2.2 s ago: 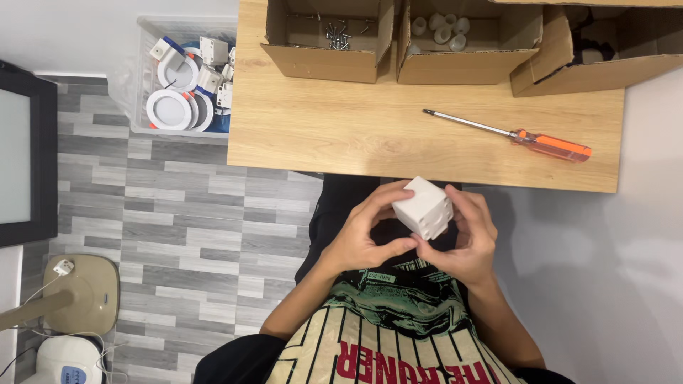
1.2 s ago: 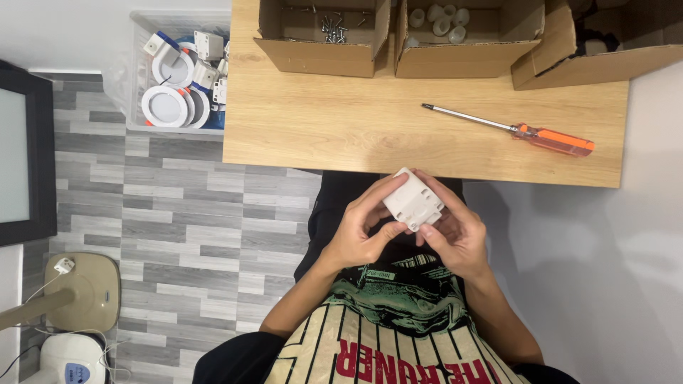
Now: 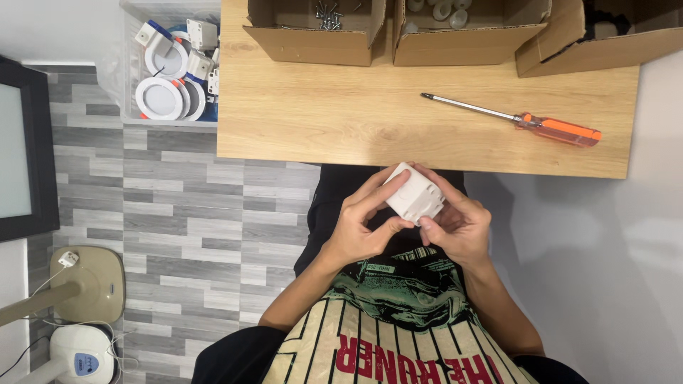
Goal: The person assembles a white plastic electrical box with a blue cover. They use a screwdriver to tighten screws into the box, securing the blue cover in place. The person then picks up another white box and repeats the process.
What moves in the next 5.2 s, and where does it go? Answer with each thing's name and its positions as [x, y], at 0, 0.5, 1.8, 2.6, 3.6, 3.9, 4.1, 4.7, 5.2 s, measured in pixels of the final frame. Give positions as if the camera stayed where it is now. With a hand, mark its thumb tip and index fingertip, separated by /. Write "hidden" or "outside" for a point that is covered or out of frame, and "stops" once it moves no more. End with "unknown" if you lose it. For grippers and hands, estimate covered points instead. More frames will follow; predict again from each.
left hand: [416, 228]/[408, 177] [417, 230]/[407, 178] [417, 230]/[408, 181] [417, 229]/[410, 182] [416, 231]/[409, 182] [416, 230]/[408, 182] [418, 231]/[409, 184] [418, 236]/[412, 189] [419, 235]/[413, 197]
right hand: [421, 226]/[435, 178] [420, 227]/[431, 176] [420, 225]/[431, 177] [419, 229]/[429, 178] [422, 224]/[430, 178] [441, 214]/[429, 179] [440, 207]/[427, 182] [440, 206]/[429, 188] [437, 210]/[421, 182]

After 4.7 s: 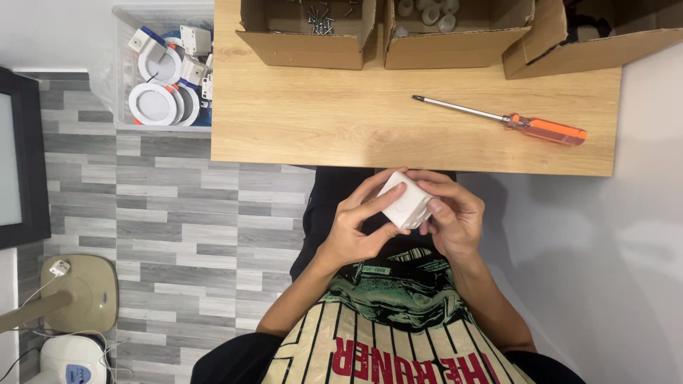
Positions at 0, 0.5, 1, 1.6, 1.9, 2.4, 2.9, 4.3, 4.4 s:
white plastic electrical box: [404, 201] [400, 200] [401, 197] [527, 65] outside outside stops
white electrical box with blue cover: [207, 87] [207, 87] [207, 87] [207, 87] [207, 87] [207, 87] [207, 87] [200, 66] [256, 93]
left hand: [413, 236]/[407, 190] [415, 235]/[407, 197] [396, 248]/[389, 192] [389, 232]/[395, 208] [399, 240]/[409, 224] [379, 207]/[385, 195] [275, 186]/[272, 187] [208, 96]/[180, 60] [255, 128]/[241, 84]
right hand: [435, 206]/[423, 189] [432, 210]/[416, 183] [396, 238]/[413, 196] [501, 115]/[579, 20] outside [523, 81]/[509, 92] [390, 149]/[391, 151] [394, 152]/[397, 155] [397, 157]/[397, 148]

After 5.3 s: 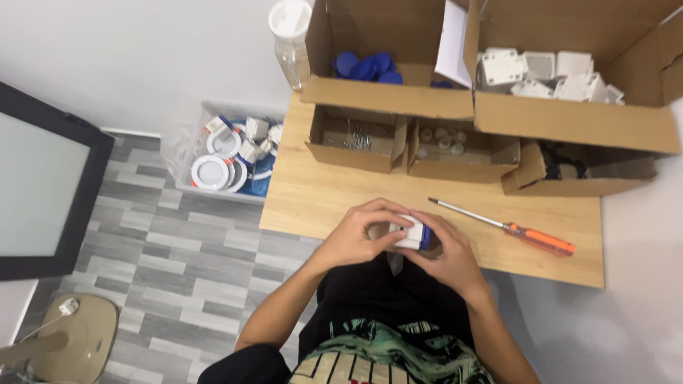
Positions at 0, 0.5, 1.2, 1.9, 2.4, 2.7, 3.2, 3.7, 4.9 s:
white electrical box with blue cover: [411, 233] [413, 232] [409, 231] [409, 231] [409, 232] [409, 232] [412, 231] [413, 233] [406, 213]
orange-handled screwdriver: [509, 227] [509, 227] [509, 227] [509, 227] [509, 227] [509, 227] [509, 227] [509, 227] [517, 264]
left hand: [408, 242]/[415, 230] [401, 240]/[417, 243] [412, 242]/[417, 230] [417, 252]/[422, 232] [419, 256]/[427, 228] [411, 232]/[419, 224] [454, 163]/[455, 161] [411, 210]/[412, 205] [419, 234]/[416, 208]
right hand: [403, 256]/[415, 218] [404, 254]/[416, 218] [405, 254]/[415, 218] [406, 256]/[418, 220] [404, 255]/[417, 219] [402, 254]/[416, 220] [404, 255]/[415, 218] [467, 257]/[483, 226] [563, 271]/[567, 265]

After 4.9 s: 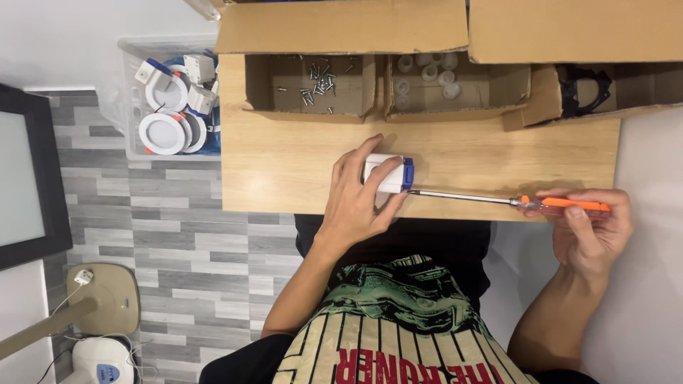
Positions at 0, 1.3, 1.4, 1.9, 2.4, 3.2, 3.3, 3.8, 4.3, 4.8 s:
orange-handled screwdriver: [520, 202] [507, 201] [506, 200] [507, 203] [509, 205] [515, 197] [513, 195] [514, 201] [515, 203] [515, 207]
right hand: [573, 212]/[578, 203] [536, 217]/[545, 206] [531, 226]/[542, 204] [536, 211]/[541, 202] [538, 203]/[545, 194] [545, 208]/[555, 197] [542, 213]/[566, 179] [540, 202]/[548, 193] [540, 197]/[550, 185] [567, 195]/[549, 200]

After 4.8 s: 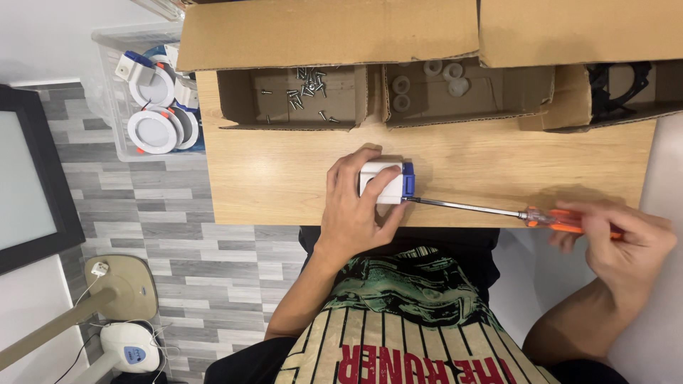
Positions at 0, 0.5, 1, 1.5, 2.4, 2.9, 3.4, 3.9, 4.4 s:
orange-handled screwdriver: [527, 215] [531, 212] [531, 211] [530, 216] [533, 212] [534, 205] [535, 202] [531, 202] [532, 208]
left hand: [411, 205]/[398, 173] [409, 205]/[398, 173] [410, 204]/[399, 173] [408, 204]/[399, 172] [411, 203]/[408, 203] [423, 195]/[413, 200] [424, 199]/[417, 202] [411, 208]/[408, 208] [408, 210]/[407, 212]
right hand: [587, 205]/[566, 210] [560, 227]/[582, 216] [560, 223]/[573, 211] [552, 235]/[570, 231] [558, 227]/[573, 228] [565, 229]/[579, 226] [574, 220]/[585, 212] [579, 211]/[583, 194] [579, 217]/[574, 202]

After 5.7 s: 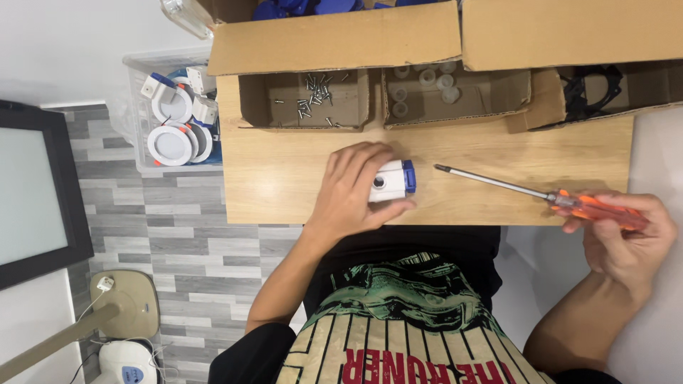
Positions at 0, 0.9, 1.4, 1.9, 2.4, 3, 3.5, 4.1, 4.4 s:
orange-handled screwdriver: [555, 198] [524, 205] [522, 206] [518, 205] [519, 207] stops
left hand: [417, 212]/[393, 160] [415, 213]/[409, 183] stops
right hand: [604, 223]/[604, 199] [581, 211]/[574, 202] [577, 208]/[568, 202] [547, 223]/[559, 200] [564, 202]/[555, 200] [569, 198]/[559, 202] [571, 209]/[555, 195] [585, 200]/[558, 193] [553, 215]/[566, 198]

